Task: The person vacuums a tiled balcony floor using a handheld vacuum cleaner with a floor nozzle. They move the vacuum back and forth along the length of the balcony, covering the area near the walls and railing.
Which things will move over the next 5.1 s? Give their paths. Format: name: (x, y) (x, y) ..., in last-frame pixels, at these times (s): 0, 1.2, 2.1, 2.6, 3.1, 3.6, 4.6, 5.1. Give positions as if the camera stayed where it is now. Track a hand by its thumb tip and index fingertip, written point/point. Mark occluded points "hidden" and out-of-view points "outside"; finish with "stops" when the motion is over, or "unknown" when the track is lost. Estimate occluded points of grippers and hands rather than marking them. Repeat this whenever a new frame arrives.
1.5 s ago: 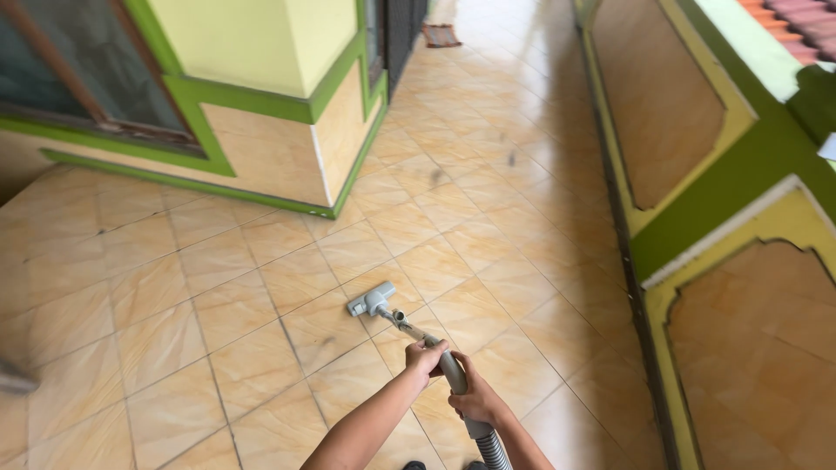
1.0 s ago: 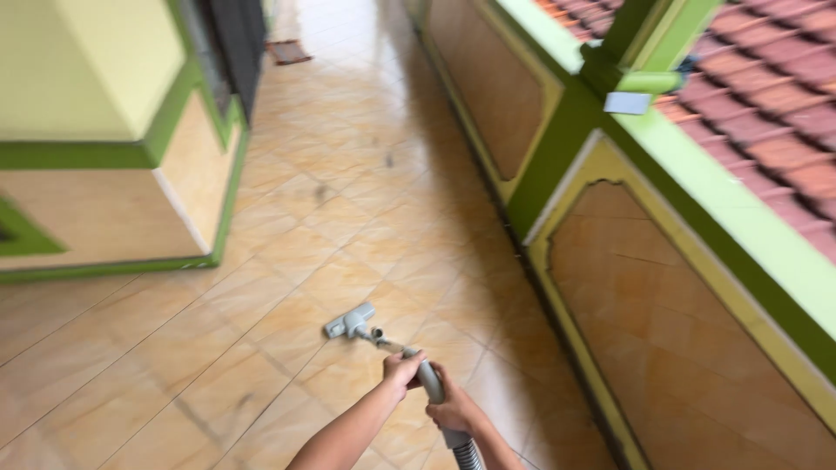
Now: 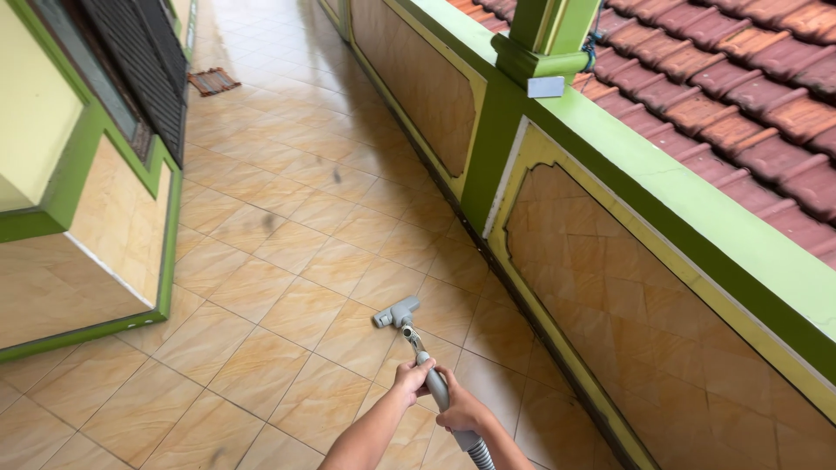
gray vacuum wand with floor nozzle and hose: (419, 350) (314, 396) outside outside outside outside outside outside
left hand: (436, 357)/(433, 361) (340, 387)/(327, 396) outside outside outside outside outside outside
right hand: (442, 419)/(434, 367) (370, 449)/(335, 404) outside outside outside outside outside outside

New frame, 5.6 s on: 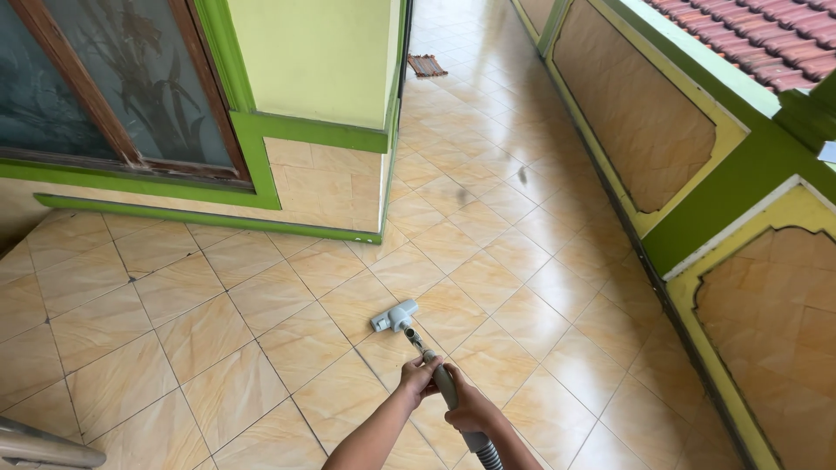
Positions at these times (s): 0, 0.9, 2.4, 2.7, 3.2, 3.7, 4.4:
gray vacuum wand with floor nozzle and hose: (423, 349) (413, 315) (456, 314) (487, 311) (502, 290) (505, 272) (534, 267)
left hand: (444, 355)/(439, 357) (430, 322)/(418, 326) (479, 315)/(472, 321) (506, 316)/(501, 321) (520, 301)/(513, 307) (525, 287)/(517, 293) (555, 286)/(548, 291)
right hand: (455, 415)/(444, 365) (451, 371)/(432, 327) (489, 361)/(487, 322) (510, 358)/(515, 323) (518, 336)/(525, 303) (523, 319)/(529, 288) (545, 304)/(556, 283)

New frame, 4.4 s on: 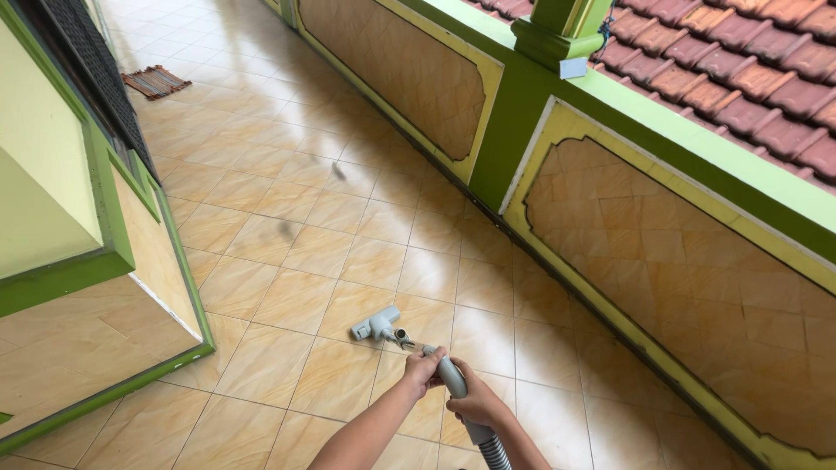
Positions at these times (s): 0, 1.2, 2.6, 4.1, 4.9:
gray vacuum wand with floor nozzle and hose: (417, 346) (497, 301) (516, 262) (568, 238) (532, 250)
left hand: (446, 347)/(442, 354) (513, 305)/(508, 311) (531, 273)/(526, 277) (576, 252)/(571, 257) (540, 256)/(536, 263)
right hand: (452, 405)/(449, 359) (544, 345)/(528, 309) (546, 301)/(542, 274) (602, 273)/(589, 249) (598, 277)/(562, 253)

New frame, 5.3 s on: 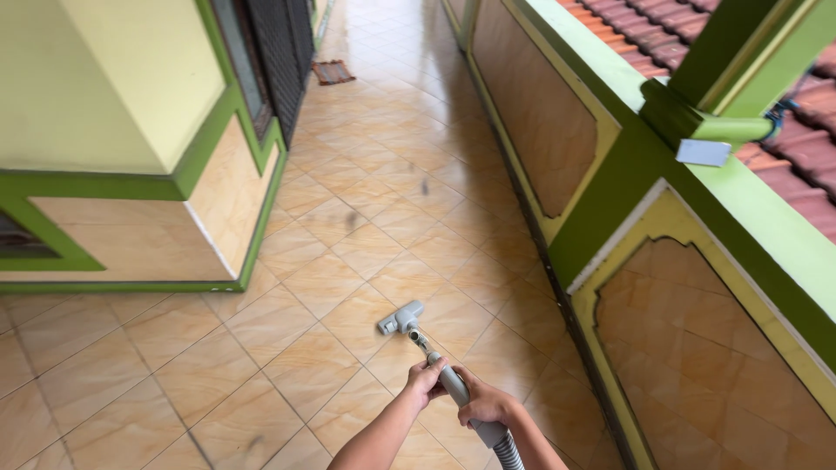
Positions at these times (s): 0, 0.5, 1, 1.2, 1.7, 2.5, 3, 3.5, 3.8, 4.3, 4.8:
gray vacuum wand with floor nozzle and hose: (427, 350) (349, 384) (252, 445) (226, 452) (216, 433) (230, 435) (223, 427) (265, 415) (307, 397) (398, 376) (457, 373)
left hand: (448, 356)/(445, 361) (377, 380)/(377, 387) (285, 414)/(293, 423) (250, 422)/(263, 433) (250, 414)/(256, 420) (267, 414)/(272, 423) (259, 410)/(264, 415) (306, 401)/(305, 407) (346, 386)/(342, 394) (430, 376)/(427, 383) (477, 377)/(475, 384)
right hand: (465, 422)/(447, 367) (392, 463)/(375, 402) outside/(281, 451) outside/(258, 442) outside/(250, 439) outside/(268, 432) outside/(259, 428) (325, 462)/(309, 414) (357, 451)/(348, 403) (434, 442)/(436, 394) (483, 446)/(481, 398)

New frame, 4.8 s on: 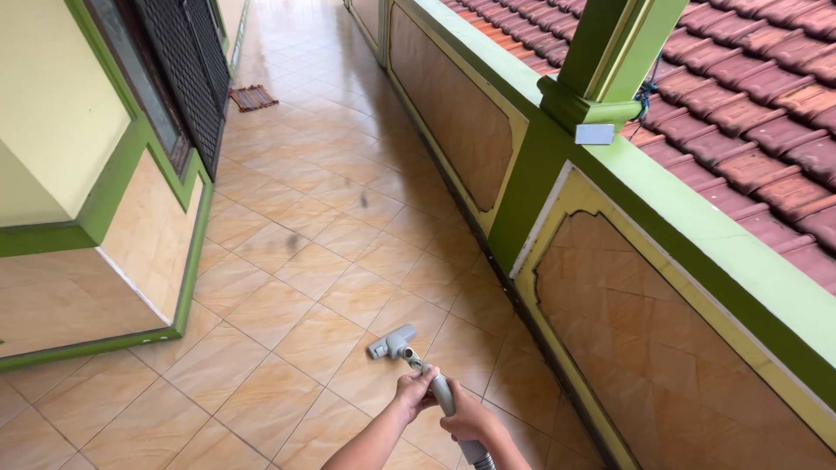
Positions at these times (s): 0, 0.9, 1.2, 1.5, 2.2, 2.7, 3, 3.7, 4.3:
gray vacuum wand with floor nozzle and hose: (419, 364) (401, 369) (391, 367) (375, 364) (353, 387) (343, 381) (338, 378) (341, 380) (391, 371)
left hand: (438, 366)/(438, 373) (424, 366)/(421, 376) (412, 360)/(411, 370) (396, 363)/(395, 371) (379, 375)/(374, 382) (370, 373)/(366, 377) (362, 373)/(353, 375) (365, 379)/(363, 382) (419, 370)/(414, 375)
right hand: (450, 421)/(443, 381) (440, 427)/(427, 377) (425, 422)/(415, 370) (407, 423)/(399, 375) (402, 435)/(378, 389) (394, 435)/(373, 386) (383, 436)/(363, 390) (383, 435)/(368, 391) (438, 423)/(426, 378)

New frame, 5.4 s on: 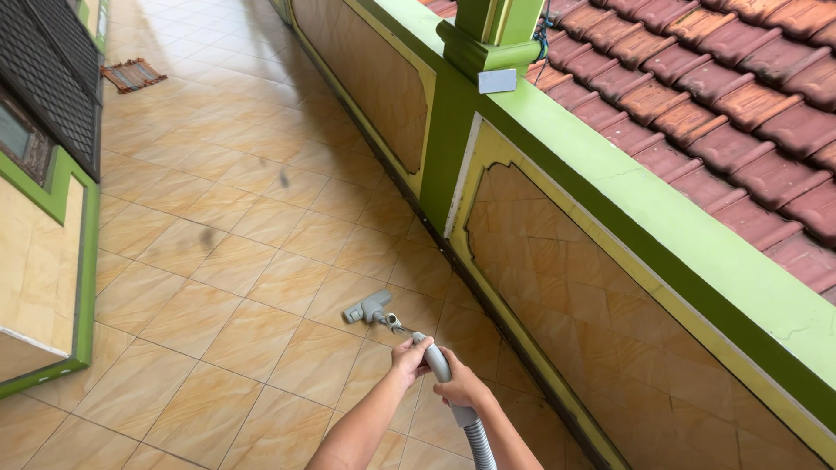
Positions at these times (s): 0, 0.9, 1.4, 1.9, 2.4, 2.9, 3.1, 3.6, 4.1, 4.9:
gray vacuum wand with floor nozzle and hose: (408, 332) (359, 345) (305, 364) (235, 399) (155, 463) outside outside outside outside outside
left hand: (433, 336)/(428, 339) (373, 351)/(368, 349) (324, 365)/(321, 365) (261, 393)/(259, 394) (193, 438)/(195, 440) outside outside outside (60, 461)/(72, 465) outside
right hand: (439, 389)/(438, 348) (380, 414)/(369, 372) (335, 430)/(320, 386) (279, 459)/(258, 419) outside/(190, 469) outside outside outside outside outside

